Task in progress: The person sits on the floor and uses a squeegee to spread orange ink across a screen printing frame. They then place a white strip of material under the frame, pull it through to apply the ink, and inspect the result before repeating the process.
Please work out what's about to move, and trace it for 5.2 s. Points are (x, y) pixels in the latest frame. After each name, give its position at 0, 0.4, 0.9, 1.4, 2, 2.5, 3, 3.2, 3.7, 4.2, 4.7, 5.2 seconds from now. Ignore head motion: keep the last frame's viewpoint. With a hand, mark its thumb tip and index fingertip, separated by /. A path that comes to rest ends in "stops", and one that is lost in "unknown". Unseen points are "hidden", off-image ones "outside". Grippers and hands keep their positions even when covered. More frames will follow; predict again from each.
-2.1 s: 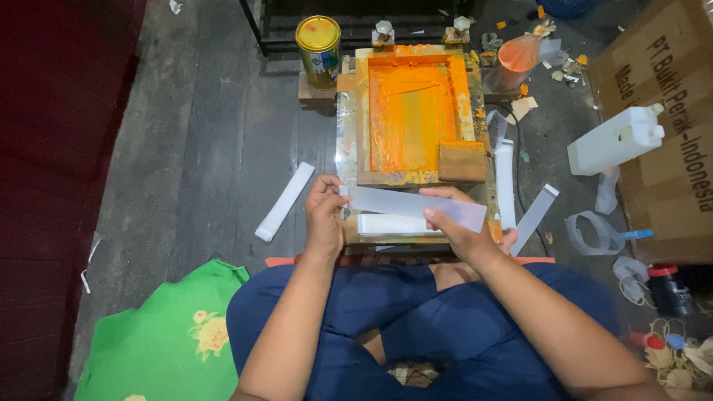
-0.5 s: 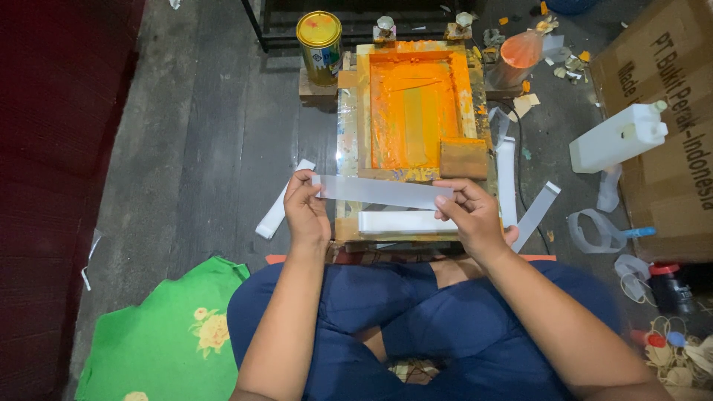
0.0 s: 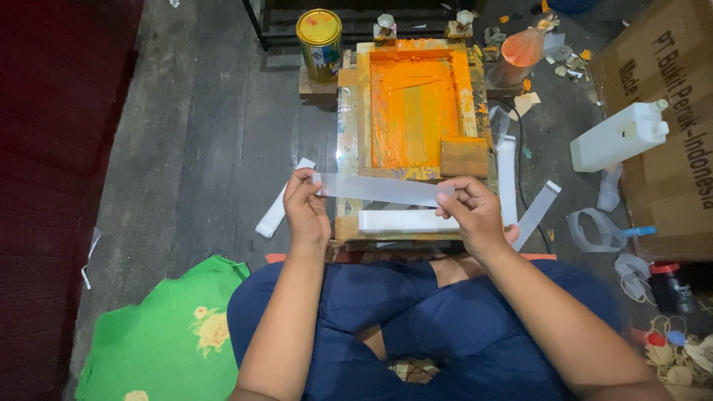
translucent white strip: (383, 190) (385, 187) (387, 188) (369, 210) (374, 207) (391, 200) (399, 192) (400, 191) (401, 190) (407, 187) (421, 183) (427, 192)
left hand: (320, 186)/(313, 179) (322, 182)/(316, 173) (376, 192)/(373, 171) (408, 215)/(414, 193) (395, 205)/(398, 192) (379, 193)/(380, 184) (362, 181)/(359, 175) (363, 181)/(357, 174) (362, 180)/(356, 173) (366, 182)/(361, 176) (371, 189)/(373, 180) (389, 216)/(390, 203)
right hand: (441, 195)/(442, 185) (442, 194)/(444, 185) (442, 194)/(446, 186) (418, 217)/(423, 208) (423, 211)/(426, 205) (443, 199)/(447, 197) (453, 192)/(456, 189) (448, 193)/(451, 187) (434, 202)/(445, 184) (437, 194)/(451, 174) (452, 183)/(466, 165) (457, 176)/(473, 158)

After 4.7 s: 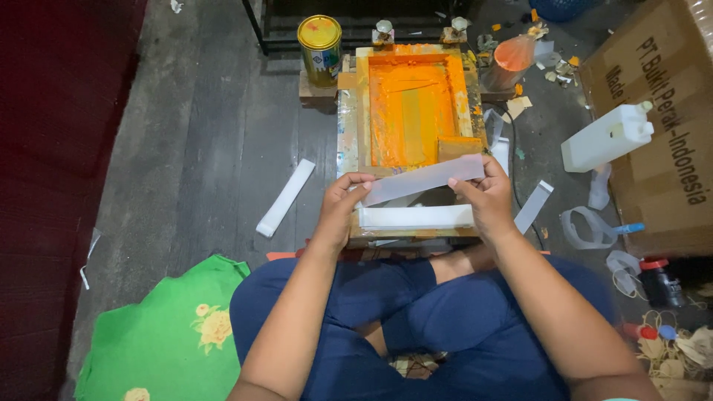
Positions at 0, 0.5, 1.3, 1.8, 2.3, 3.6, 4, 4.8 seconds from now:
translucent white strip: (421, 179) (426, 187) (415, 187) (391, 196) (389, 209) (402, 182) (401, 168) (405, 162)
orange-inked wooden screen printing frame: (411, 113) (411, 113) (411, 113) (411, 113) (414, 115) (422, 86) stops
left hand: (373, 185)/(374, 177) (390, 212)/(391, 199) (402, 239)/(407, 221) (391, 233)/(392, 215) (390, 245)/(391, 227) (406, 205)/(404, 185) (404, 190)/(395, 173) (435, 208)/(419, 189)
right hand: (450, 180)/(464, 162) (455, 173)/(470, 156) (442, 166)/(444, 147) (443, 196)/(443, 161) (445, 185)/(445, 160) (459, 138)/(468, 114) stops

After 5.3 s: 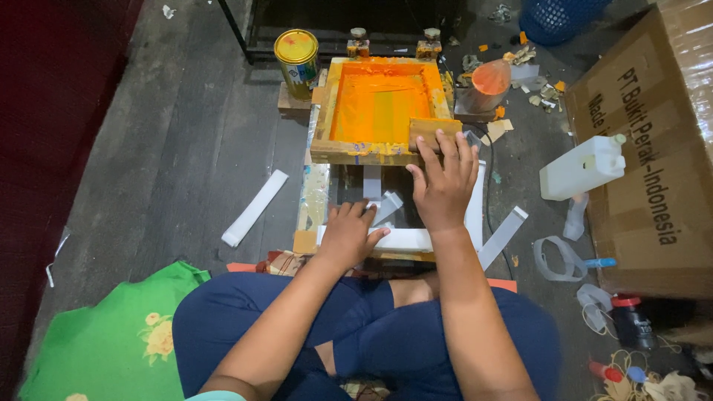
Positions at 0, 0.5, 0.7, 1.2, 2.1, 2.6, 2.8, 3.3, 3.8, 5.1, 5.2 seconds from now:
translucent white strip: (372, 180) (371, 183) (370, 205) stops
orange-inked wooden screen printing frame: (382, 107) (382, 110) (382, 113) (382, 131) stops
wooden squeegee: (435, 134) (435, 134) (435, 134) (419, 187) (412, 230) (412, 237) (413, 241) (420, 229) (406, 156) (393, 160) (391, 151)
left hand: (388, 230)/(375, 208) (384, 230)/(375, 208) (384, 227)/(376, 211) (366, 219)/(359, 202) (354, 226)/(337, 197) (358, 226)/(337, 197) (359, 225)/(337, 196) (364, 234)/(336, 197) (352, 199)/(335, 182) (349, 197)/(334, 176) (349, 192)/(334, 171)
right hand: (410, 165)/(418, 141) (408, 171)/(420, 145) (408, 181)/(419, 149) (407, 204)/(407, 168) (406, 225)/(401, 189) (407, 226)/(400, 191) (406, 227)/(400, 192) (405, 221)/(399, 190) (403, 161)/(391, 150) (395, 162)/(382, 148) (393, 157)/(380, 144)

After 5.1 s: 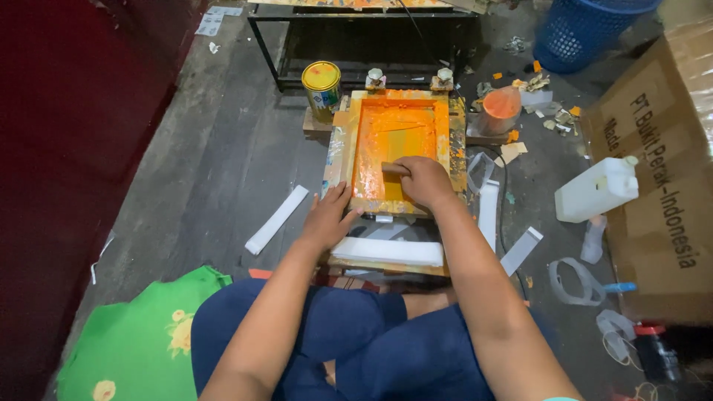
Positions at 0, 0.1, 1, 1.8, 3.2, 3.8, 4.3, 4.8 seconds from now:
wooden squeegee: (402, 170) (401, 165) (397, 194) (398, 177) (397, 195) (400, 169) (399, 186) (397, 191)
left hand: (364, 207)/(351, 188) (364, 203)/(351, 183) (360, 224)/(349, 204) (364, 208)/(351, 188) (363, 219)/(352, 198) (365, 205)/(353, 184) (364, 213)/(352, 192) (365, 216)/(352, 196)
right hand: (407, 176)/(396, 163) (406, 172)/(394, 160) (403, 199)/(391, 190) (400, 186)/(390, 169) (402, 199)/(392, 186) (404, 177)/(394, 167) (399, 193)/(390, 178) (401, 196)/(393, 190)

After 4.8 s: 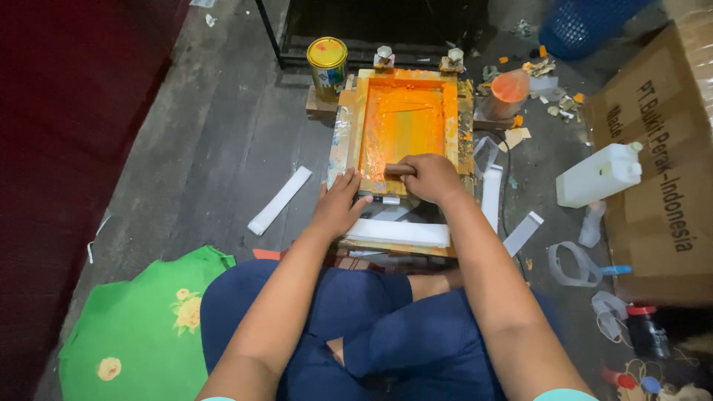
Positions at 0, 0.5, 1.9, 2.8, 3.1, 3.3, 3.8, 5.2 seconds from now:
wooden squeegee: (405, 170) (408, 154) (406, 173) (408, 157) (409, 181) (409, 186) (441, 183) (427, 189)
left hand: (373, 195)/(359, 175) (374, 181)/(359, 163) (372, 200)/(358, 178) (373, 188)/(360, 166) (371, 204)/(357, 183) (367, 209)/(356, 187) (365, 206)/(354, 187) (355, 204)/(349, 189)
right hand: (409, 175)/(400, 169) (410, 162)/(401, 150) (409, 179)/(399, 165) (411, 167)/(401, 151) (412, 190)/(404, 174) (416, 195)/(404, 179) (454, 195)/(440, 175) (429, 198)/(426, 180)

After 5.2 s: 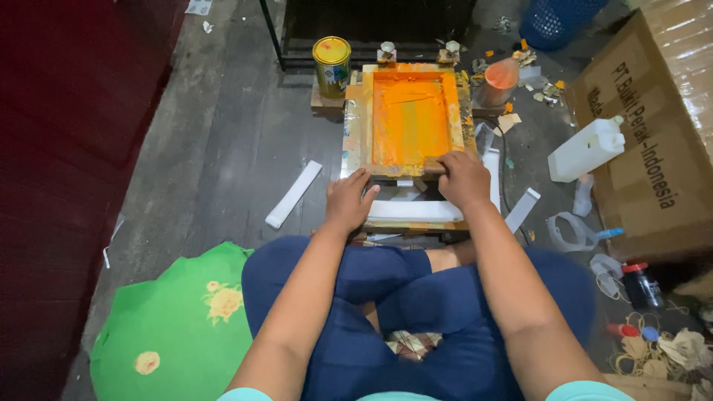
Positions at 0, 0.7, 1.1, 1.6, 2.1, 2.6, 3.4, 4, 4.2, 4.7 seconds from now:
wooden squeegee: (442, 168) (418, 141) (416, 153) (417, 143) (417, 148) (416, 138) (412, 159) (415, 134) (415, 140) (412, 142)
left hand: (379, 185)/(369, 174) (381, 152)/(372, 142) (381, 164)/(371, 154) (385, 173)/(372, 157) (384, 169)/(372, 150) (384, 179)/(371, 161) (383, 178)/(372, 161) (382, 158)/(373, 142) (384, 162)/(372, 145) (383, 177)/(372, 159)
right hand: (445, 176)/(440, 161) (424, 150)/(413, 135) (420, 159)/(410, 148) (426, 151)/(414, 142) (421, 155)/(411, 142) (426, 143)/(413, 135) (420, 163)/(407, 156) (419, 142)/(410, 129) (418, 151)/(408, 135) (420, 147)/(412, 144)

